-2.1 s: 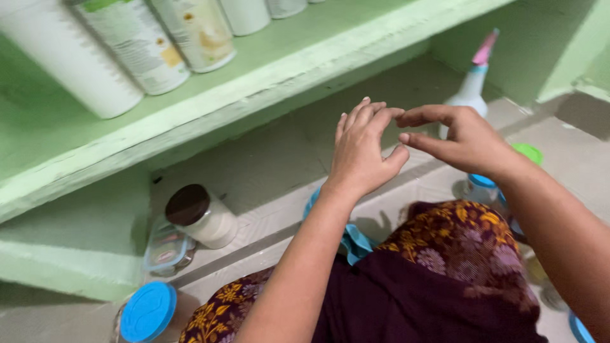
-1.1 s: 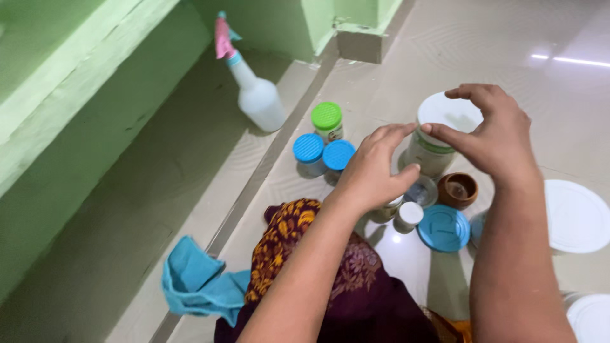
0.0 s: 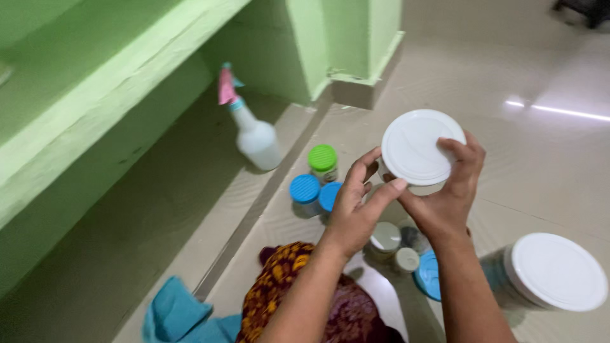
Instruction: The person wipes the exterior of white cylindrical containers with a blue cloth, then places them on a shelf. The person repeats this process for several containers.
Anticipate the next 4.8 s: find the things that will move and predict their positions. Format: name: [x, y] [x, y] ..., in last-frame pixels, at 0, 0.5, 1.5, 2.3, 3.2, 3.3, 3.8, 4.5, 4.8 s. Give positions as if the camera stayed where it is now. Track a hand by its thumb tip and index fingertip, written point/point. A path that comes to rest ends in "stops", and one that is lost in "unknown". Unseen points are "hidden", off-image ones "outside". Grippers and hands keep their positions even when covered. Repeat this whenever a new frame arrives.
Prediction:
white ShakeMate canister with green label: [417, 162] [269, 177] [125, 308] [136, 301] [141, 298] stops
blue cloth: [181, 316] [181, 316] [181, 316] outside [69, 334] [74, 313] [57, 314] [67, 324] [74, 317]
left hand: [398, 185]/[381, 149] [201, 255]/[191, 208] outside [103, 318]/[45, 314] [114, 313]/[56, 309] [110, 313]/[54, 310] [110, 315]/[58, 308] [116, 319]/[54, 315] [119, 317]/[59, 312]
right hand: [390, 178]/[445, 143] [232, 227]/[254, 174] outside/[75, 306] [194, 337]/[183, 328] outside/[46, 327] [64, 321]/[51, 303] [56, 322]/[35, 316] [81, 321]/[57, 313] [78, 316]/[63, 302]

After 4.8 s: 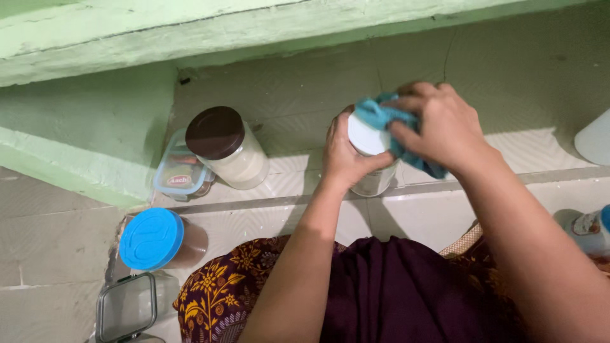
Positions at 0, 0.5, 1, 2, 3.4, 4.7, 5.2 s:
blue cloth: [397, 129] [388, 120] [376, 119] [377, 121] [383, 104] [409, 129] [392, 142]
left hand: [392, 155]/[356, 108] [389, 155]/[356, 109] [386, 156]/[353, 114] [387, 154]/[356, 108] [389, 156]/[358, 109] [383, 158]/[358, 106] [380, 161]/[362, 105]
right hand: [395, 129]/[389, 106] [386, 123]/[386, 100] [379, 122]/[372, 104] [386, 133]/[369, 114] [393, 119]/[361, 116] [420, 149]/[395, 134] [408, 161]/[378, 141]

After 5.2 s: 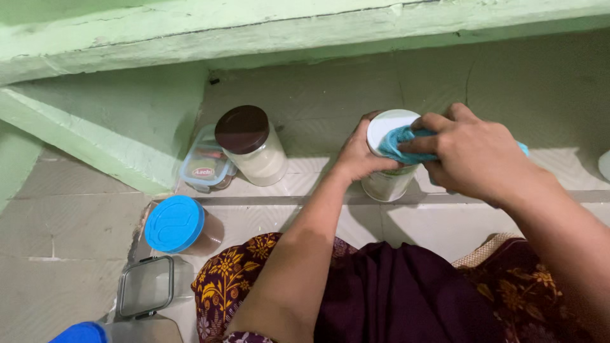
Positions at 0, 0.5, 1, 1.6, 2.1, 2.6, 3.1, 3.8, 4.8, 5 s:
white ShakeMate canister with green label: [392, 156] [384, 152] [383, 155] [384, 155] [381, 145] [377, 148] [379, 144] stops
blue cloth: [415, 145] [423, 156] [422, 147] [420, 155] [413, 135] [406, 149] [396, 162] [402, 159] [417, 158] [414, 148]
left hand: [400, 165]/[384, 111] [390, 144]/[376, 107] [378, 115]/[373, 107] [385, 115]/[366, 104] [378, 106]/[369, 94] [375, 107]/[365, 101] [379, 103]/[364, 93] [381, 108]/[368, 100] [381, 105]/[369, 99] [377, 114]/[372, 105]
right hand: [428, 165]/[400, 145] [422, 149]/[427, 119] [420, 119]/[415, 105] [426, 140]/[426, 117] [422, 119]/[419, 101] [415, 153]/[412, 123] [400, 176]/[396, 150] [409, 169]/[406, 141] [423, 163]/[418, 129] [424, 156]/[418, 125]

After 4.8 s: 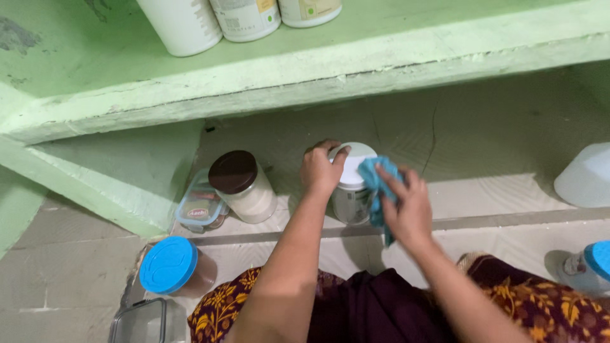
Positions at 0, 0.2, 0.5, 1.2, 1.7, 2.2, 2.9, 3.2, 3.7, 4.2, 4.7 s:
white ShakeMate canister with green label: [353, 184] [354, 182] [353, 180] [346, 188] [340, 209] [343, 216] [350, 220] [352, 221] [348, 215] [336, 209] [341, 213]
blue cloth: [379, 191] [378, 182] [380, 174] [375, 198] [352, 178] [357, 181] [368, 180] [380, 192] [378, 186] [345, 185] [359, 183]
left hand: [348, 147]/[338, 143] [346, 155]/[343, 147] [342, 152]/[345, 140] [357, 191]/[321, 156] [319, 184]/[324, 167] [312, 188]/[333, 175] [317, 183]/[333, 173] [327, 191]/[339, 175] [325, 191]/[325, 168] [312, 188]/[318, 170] [318, 189]/[318, 169]
right hand: [386, 195]/[378, 166] [387, 189]/[379, 162] [387, 180]/[377, 153] [379, 195]/[383, 170] [366, 204]/[342, 182] [375, 205]/[353, 185] [379, 200]/[359, 172] [372, 192]/[360, 163] [380, 192]/[370, 166] [362, 216]/[333, 192] [373, 207]/[354, 178]

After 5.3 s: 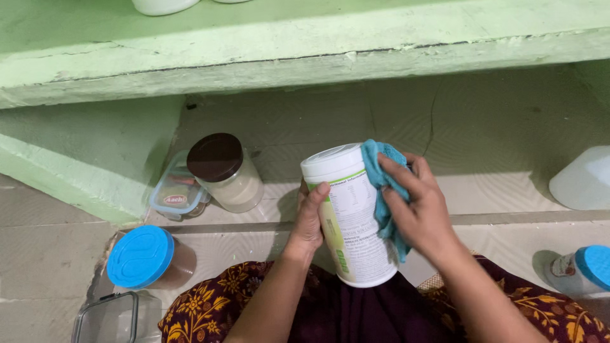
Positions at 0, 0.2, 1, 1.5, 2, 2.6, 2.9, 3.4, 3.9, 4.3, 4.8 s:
white ShakeMate canister with green label: [350, 215] [350, 211] [336, 193] [357, 197] [349, 179] [371, 187] [351, 172] [365, 183] [362, 190] stops
blue cloth: [386, 189] [377, 173] [369, 186] [406, 201] [411, 237] [428, 199] [415, 192] [408, 186] [418, 214] [413, 202] [411, 196]
left hand: [325, 186]/[337, 164] [319, 183]/[320, 162] [316, 173]/[317, 148] [356, 186]/[331, 156] [305, 164]/[334, 144] [371, 194]/[331, 157] [341, 187]/[322, 151] [365, 193]/[336, 160] [341, 198]/[342, 169] [346, 204]/[346, 169] [350, 195]/[347, 169]
right hand: [382, 192]/[372, 157] [383, 197]/[370, 164] [382, 218]/[365, 186] [404, 198]/[399, 164] [410, 195]/[394, 169] [418, 195]/[422, 160] [409, 208]/[411, 173] [409, 208]/[405, 178] [409, 197]/[405, 166] [406, 201]/[404, 168] [408, 201]/[405, 171]

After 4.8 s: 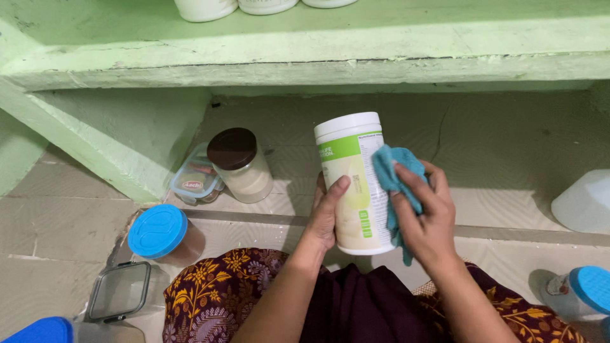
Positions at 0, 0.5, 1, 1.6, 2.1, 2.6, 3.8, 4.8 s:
white ShakeMate canister with green label: [357, 184] [342, 169] [345, 155] [335, 152] [332, 154] [334, 155] [340, 176] [412, 119]
blue cloth: [398, 186] [405, 178] [393, 180] [398, 178] [381, 189] [378, 185] [416, 243] [380, 284]
left hand: [346, 182]/[349, 164] [303, 161]/[335, 145] [307, 145]/[334, 133] [298, 151]/[324, 139] [296, 153]/[321, 138] [298, 153]/[326, 140] [320, 172]/[330, 162] [422, 199]/[364, 83]
right hand: [395, 191]/[394, 164] [408, 190]/[413, 164] [383, 207]/[382, 180] [389, 201]/[389, 171] [381, 211]/[374, 184] [381, 208]/[374, 182] [401, 213]/[406, 194] [409, 230]/[457, 113]

